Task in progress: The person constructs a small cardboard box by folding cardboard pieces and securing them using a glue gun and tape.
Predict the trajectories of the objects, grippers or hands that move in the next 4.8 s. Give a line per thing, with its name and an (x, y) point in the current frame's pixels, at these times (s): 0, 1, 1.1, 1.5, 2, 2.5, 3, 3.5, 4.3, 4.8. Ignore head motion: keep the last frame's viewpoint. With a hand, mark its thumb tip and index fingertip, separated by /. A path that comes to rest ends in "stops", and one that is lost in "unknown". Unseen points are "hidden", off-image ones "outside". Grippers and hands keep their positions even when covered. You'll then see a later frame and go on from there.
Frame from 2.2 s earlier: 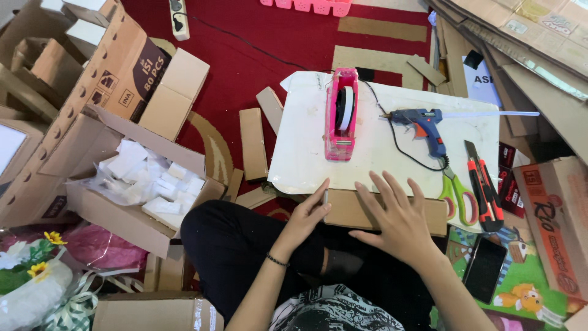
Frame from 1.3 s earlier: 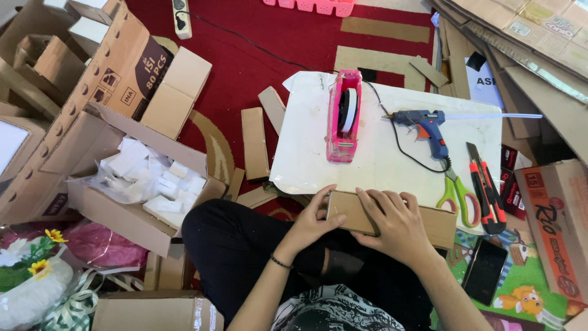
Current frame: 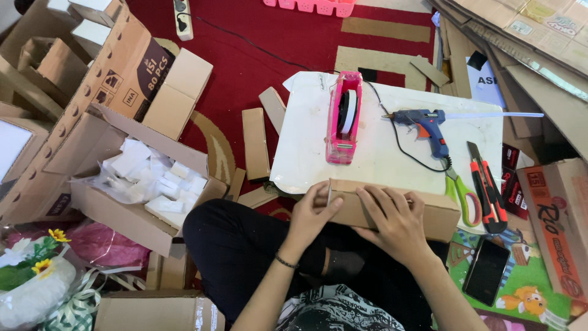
long narrow cardboard box: (393, 210) (383, 190) (383, 189) (385, 190) (384, 190) (386, 190) (381, 188) (384, 192) stops
left hand: (342, 201)/(326, 181) (336, 200)/(327, 165) (335, 199)/(328, 164) (336, 198)/(329, 163) (334, 198)/(327, 165) (335, 198)/(328, 165) (335, 200)/(328, 163) (335, 200)/(330, 163) (335, 154)/(339, 141) (338, 153)/(337, 143)
right hand: (355, 223)/(358, 189) (385, 184)/(393, 156) (372, 193)/(379, 165) (343, 198)/(345, 170) (449, 155)/(455, 145) (439, 148)/(443, 142) (367, 204)/(382, 152) (347, 209)/(348, 168) (339, 153)/(344, 157) (341, 153)/(344, 158)

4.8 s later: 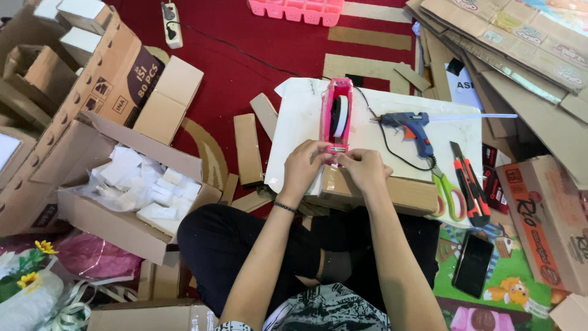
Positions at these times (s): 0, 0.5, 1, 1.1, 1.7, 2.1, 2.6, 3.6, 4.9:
long narrow cardboard box: (379, 190) (379, 190) (378, 189) (378, 189) (385, 199) (384, 200) (390, 206) (391, 213) (385, 228)
left hand: (332, 155)/(331, 146) (338, 153)/(336, 144) (343, 186)/(328, 162) (344, 191)/(328, 164) (349, 208)/(337, 175) (350, 215)/(332, 182) (360, 224)/(344, 185) (360, 231)/(351, 184) (356, 242)/(351, 203)
right hand: (335, 155)/(338, 160) (331, 162)/(335, 166) (334, 154)/(335, 154) (335, 157)/(336, 156) (348, 163)/(346, 164) (355, 192)/(356, 197) (355, 171)/(355, 174) (355, 184)/(355, 187) (366, 193)/(368, 189)

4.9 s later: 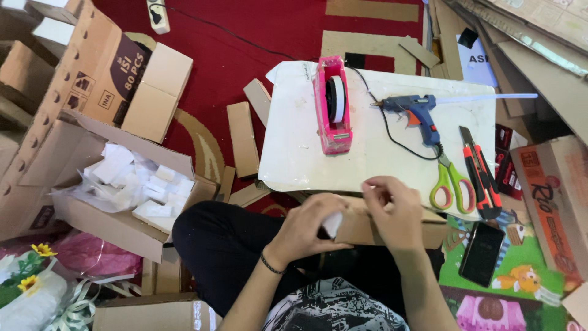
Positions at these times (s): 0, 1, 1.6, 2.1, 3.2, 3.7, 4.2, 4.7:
long narrow cardboard box: (384, 227) (346, 218) (354, 232) (345, 235) (307, 216) (298, 218) (320, 235) (299, 230)
left hand: (352, 245)/(346, 204) (350, 238)/(338, 201) (363, 255)/(340, 209) (361, 254)/(335, 217) (326, 252)/(303, 221) (325, 250)/(302, 222) (334, 256)/(303, 215) (315, 251)/(282, 207)
right hand: (364, 191)/(365, 186) (343, 243)/(351, 185) (374, 260)/(389, 194) (371, 254)/(379, 229) (355, 239)/(358, 243) (353, 237)/(351, 240) (362, 243)/(362, 248) (376, 218)/(390, 216)

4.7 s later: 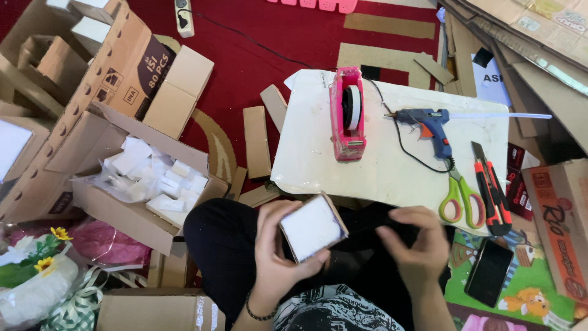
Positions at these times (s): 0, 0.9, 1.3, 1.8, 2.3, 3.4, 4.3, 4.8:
long narrow cardboard box: (312, 228) (329, 234) (320, 229) (319, 220) (321, 189) stops
left hand: (326, 250)/(297, 205) (337, 261)/(319, 214) (328, 251)/(307, 205) (326, 243)/(292, 187) (305, 144)/(277, 129) (343, 218)/(343, 217) (292, 199)/(279, 200) (297, 206)/(241, 174)
right hand: (386, 224)/(400, 222) (418, 222)/(418, 225) (399, 233)/(408, 234) (396, 229)/(391, 233) (420, 217)/(413, 215) (359, 238)/(352, 220) (346, 231)/(356, 208) (352, 238)/(369, 200)

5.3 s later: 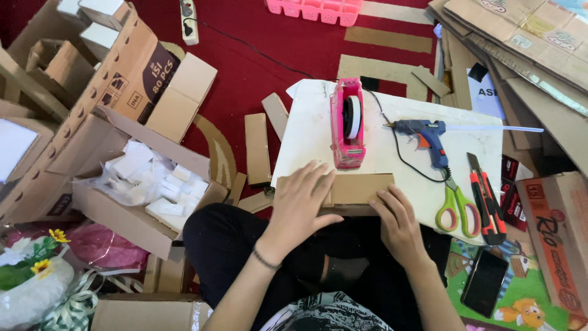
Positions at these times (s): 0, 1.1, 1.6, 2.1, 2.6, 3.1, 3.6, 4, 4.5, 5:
long narrow cardboard box: (336, 194) (328, 190) (328, 190) (328, 190) (328, 190) (316, 191) (309, 188) (310, 187) stops
strip of clear tape: hidden hidden hidden hidden (374, 212) (379, 219) (367, 218) (362, 215) stops
left hand: (341, 220)/(335, 173) (358, 215)/(348, 156) (352, 158)/(349, 153) (356, 158)/(348, 152) (356, 157)/(347, 145) (328, 212)/(320, 169) (338, 207)/(330, 166) (340, 203)/(334, 167) (347, 196)/(352, 185) (346, 194)/(352, 185)
right hand: (387, 210)/(372, 200) (361, 146)/(367, 144) (355, 139)/(357, 146) (367, 173)/(368, 182) (379, 221)/(378, 235) (384, 222)/(380, 232) (370, 225)/(367, 235) (364, 223)/(360, 228) (364, 223)/(360, 229) (361, 218)/(358, 224)

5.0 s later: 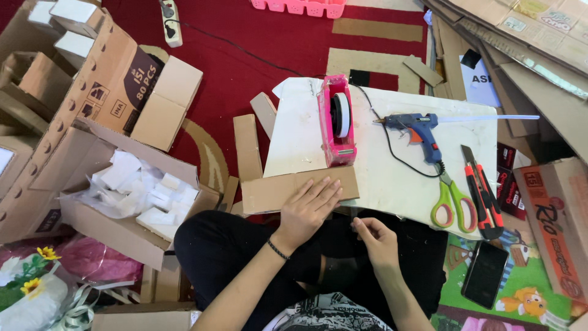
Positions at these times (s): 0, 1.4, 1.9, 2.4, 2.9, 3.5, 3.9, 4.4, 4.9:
long narrow cardboard box: (300, 190) (298, 192) (299, 194) (299, 194) (300, 198) (308, 205) (305, 203) (305, 199) (306, 198)
strip of clear tape: (354, 212) (349, 202) (351, 202) (350, 203) (352, 206) hidden hidden hidden hidden
left hand: (337, 198)/(342, 188) (338, 204)/(343, 192) (338, 205)/(342, 194) (323, 211)/(320, 173) (315, 218)/(312, 172) (319, 225)/(318, 182) (320, 221)/(318, 176) stops
right hand: (355, 219)/(353, 225) (347, 202)/(345, 208) (347, 204)/(348, 209) (347, 204)/(348, 209) (351, 210)/(352, 214) (356, 214)/(358, 219) (367, 234)/(356, 232) (367, 220)/(356, 218) (355, 222)/(351, 213)

